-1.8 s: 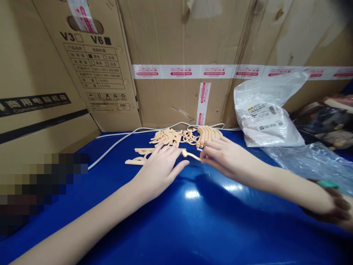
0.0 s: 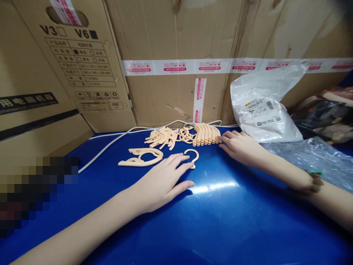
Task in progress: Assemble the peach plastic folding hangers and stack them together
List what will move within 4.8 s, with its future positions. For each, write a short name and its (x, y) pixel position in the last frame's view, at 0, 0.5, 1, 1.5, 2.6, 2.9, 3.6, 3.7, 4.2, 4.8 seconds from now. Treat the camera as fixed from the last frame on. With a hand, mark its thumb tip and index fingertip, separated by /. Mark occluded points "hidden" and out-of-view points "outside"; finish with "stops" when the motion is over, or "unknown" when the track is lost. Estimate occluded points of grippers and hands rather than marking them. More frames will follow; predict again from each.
peach plastic hanger hook: (195, 157) (195, 157) (195, 157) (195, 157) (195, 157) (195, 157) (204, 160) (204, 159) (196, 165) (206, 146)
curved peach hanger arm: hidden (218, 133) (220, 136) (222, 155) (209, 180) (190, 191) (191, 204) (192, 204) (192, 191) (180, 177)
curved peach hanger arm: hidden (221, 133) (224, 137) (227, 158) (214, 188) (197, 214) stops
left hand: (195, 184)/(196, 168) (192, 179)/(194, 164) (192, 179)/(195, 164) (192, 180)/(195, 164) (206, 217)/(206, 201) (205, 213)/(196, 191) (196, 196)/(174, 200) (197, 201)/(180, 200) (193, 191)/(192, 192) (185, 179)/(184, 178)
right hand: (221, 144)/(219, 141) (221, 142)/(222, 145) (220, 145)/(229, 152) (223, 149)/(223, 146) (211, 163)/(214, 164) (204, 168)/(204, 171) (208, 162)/(202, 161) (205, 163)/(205, 162) (201, 168)/(204, 172) (204, 158)/(207, 162)

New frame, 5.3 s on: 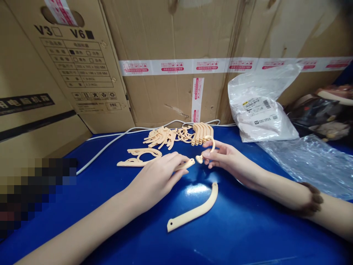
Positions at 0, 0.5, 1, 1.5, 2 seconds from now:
curved peach hanger arm: (180, 167) (177, 173) (185, 174) (188, 173) (188, 172)
left hand: (186, 170)/(191, 167) (188, 176)/(190, 173) (187, 178)/(191, 175) (187, 177)/(190, 174) (185, 177)/(188, 173)
right hand: (202, 155)/(201, 148) (201, 160)/(196, 149) stops

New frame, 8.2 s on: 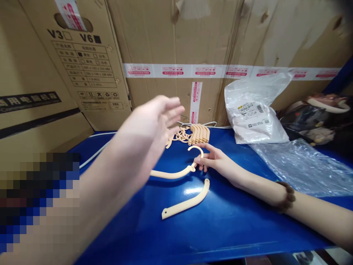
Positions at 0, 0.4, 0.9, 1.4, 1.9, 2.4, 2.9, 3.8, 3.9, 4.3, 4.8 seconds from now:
peach plastic hanger hook: (199, 153) (200, 152) (197, 153) (181, 144) stops
curved peach hanger arm: (170, 175) (170, 172) (174, 183) (161, 176) (161, 178) (161, 178) (163, 178) stops
curved peach hanger arm: (189, 203) (189, 203) (189, 203) (189, 203) (189, 203) (187, 204) (201, 193) (198, 165) (198, 163) (203, 166) (204, 167)
left hand: (173, 104)/(190, 102) (193, 140)/(186, 152) (197, 175)/(192, 177) (183, 159)/(185, 158) (182, 160)/(185, 160) (184, 159)/(186, 159) (185, 161)/(186, 159) (184, 162)/(186, 160) stops
right hand: (193, 160)/(193, 148) (193, 158)/(194, 148) (193, 162)/(192, 149) (199, 168)/(203, 171) (196, 179)/(209, 190) (195, 179)/(213, 190) (193, 169)/(203, 174) (197, 164)/(190, 162) (196, 162)/(190, 160) (194, 166)/(187, 160) (195, 168)/(186, 160)

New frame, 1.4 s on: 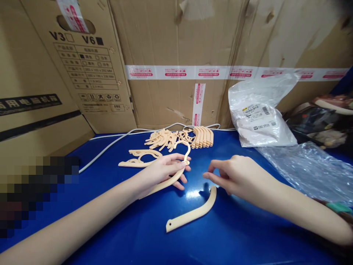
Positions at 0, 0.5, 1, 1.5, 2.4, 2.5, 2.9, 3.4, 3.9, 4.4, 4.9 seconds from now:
curved peach hanger arm: (195, 214) (195, 214) (193, 214) (208, 202) (204, 170) (203, 169) (209, 172) (210, 172) (210, 169) (209, 172) (206, 172)
left hand: (189, 165)/(190, 163) (188, 166)/(191, 165) (190, 165)/(191, 164) (190, 166)/(191, 164) (190, 168)/(192, 166) (190, 167)/(192, 167) (189, 167)/(192, 170) (188, 166)/(192, 168) (188, 165)/(189, 169) (185, 161)/(188, 174) (186, 160)/(191, 169)
right hand: (205, 174)/(210, 177) (203, 187)/(218, 199) (202, 187)/(222, 200) (200, 176)/(211, 181) (204, 170)/(196, 168) (203, 167)/(195, 165) (201, 172)/(192, 165) (201, 174)/(191, 165) (200, 172)/(189, 157) (197, 176)/(190, 165) (197, 176)/(189, 172)

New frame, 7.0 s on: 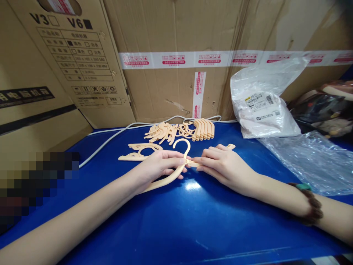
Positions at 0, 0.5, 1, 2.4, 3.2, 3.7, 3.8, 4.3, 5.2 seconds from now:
peach plastic hanger hook: (186, 146) (193, 150) (188, 145) (191, 148) (188, 147) (189, 146) (190, 146) (191, 147) (191, 149)
curved peach hanger arm: (167, 181) (170, 189) (168, 181) (169, 182) (169, 182) (171, 181) (172, 180) (181, 172) (179, 175)
curved peach hanger arm: (210, 163) (216, 151) (211, 161) (210, 163) (210, 166) (210, 169) stops
left hand: (188, 162)/(192, 162) (198, 173)/(200, 171) (190, 157)/(194, 159) (192, 161)/(197, 161) (192, 162)/(193, 164) (192, 161)/(196, 166) (192, 162)/(196, 167) (190, 163)/(188, 177) (186, 175)/(188, 179)
right hand: (198, 168)/(191, 162) (203, 158)/(197, 155) (199, 166)/(193, 162) (198, 170)/(193, 166) (198, 172)/(192, 167) (198, 172)/(201, 174) (198, 172)/(202, 175) (198, 172)/(198, 172) (198, 172)/(196, 171)

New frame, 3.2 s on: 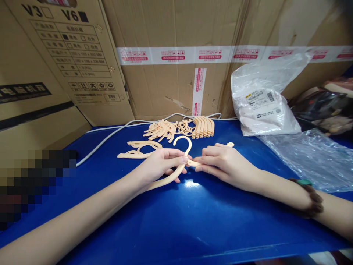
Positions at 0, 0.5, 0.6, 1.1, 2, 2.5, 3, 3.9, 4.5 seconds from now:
peach plastic hanger hook: (188, 144) (189, 143) (189, 143) (190, 144) (191, 147) (192, 147) (197, 149) (193, 148) (194, 147)
curved peach hanger arm: (168, 180) (170, 178) (172, 178) (180, 170) (178, 172) (179, 174) (162, 173) (163, 173) (186, 168)
curved peach hanger arm: (210, 163) (210, 166) (210, 167) (210, 167) (210, 168) (211, 168) (205, 164) (200, 151) (200, 145)
left hand: (192, 159)/(192, 161) (191, 159)/(196, 163) (192, 159)/(196, 164) (189, 160)/(188, 174) (185, 173)/(188, 176) (188, 172)/(182, 178) (190, 171)/(181, 177) (193, 177)/(183, 180) (194, 176)/(186, 165)
right hand: (198, 169)/(191, 165) (198, 169)/(200, 171) (198, 169)/(202, 172) (198, 169)/(197, 170) (198, 169)/(195, 168) (197, 169)/(197, 171) (198, 172)/(202, 169) (199, 171)/(195, 164) (202, 156)/(204, 160)

